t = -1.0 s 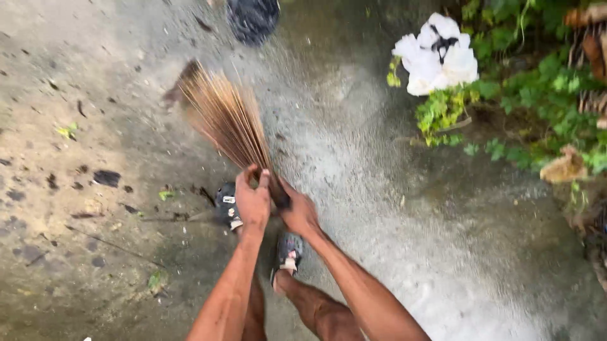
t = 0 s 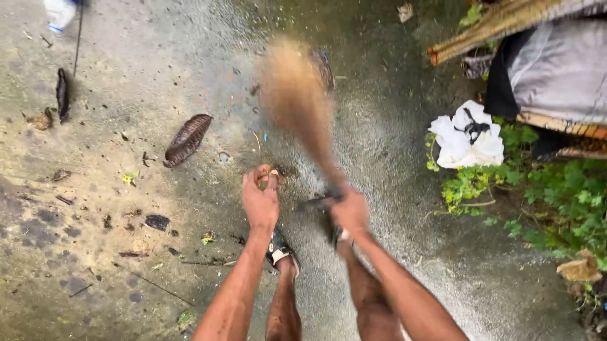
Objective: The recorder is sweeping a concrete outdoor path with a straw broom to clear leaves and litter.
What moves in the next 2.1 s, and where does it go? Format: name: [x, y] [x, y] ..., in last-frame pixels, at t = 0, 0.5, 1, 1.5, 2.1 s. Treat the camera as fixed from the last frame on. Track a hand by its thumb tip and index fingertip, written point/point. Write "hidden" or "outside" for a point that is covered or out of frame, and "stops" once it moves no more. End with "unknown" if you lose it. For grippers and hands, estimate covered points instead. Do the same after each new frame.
straw broom: [305, 114] [248, 83] [457, 9] outside outside
black plastic bag: [322, 69] [270, 67] [190, 51] stops
small tan leaf scrap: [405, 12] [405, 12] [405, 12] [268, 29] outside
left hand: [275, 174]/[268, 169] [291, 134]/[285, 133] [335, 47]/[333, 50] [336, 43]/[334, 49] [298, 26]/[299, 32]
right hand: [327, 200]/[338, 184] [291, 141]/[291, 119] [409, 61]/[409, 54] [445, 21]/[460, 15] [345, 0]/outside

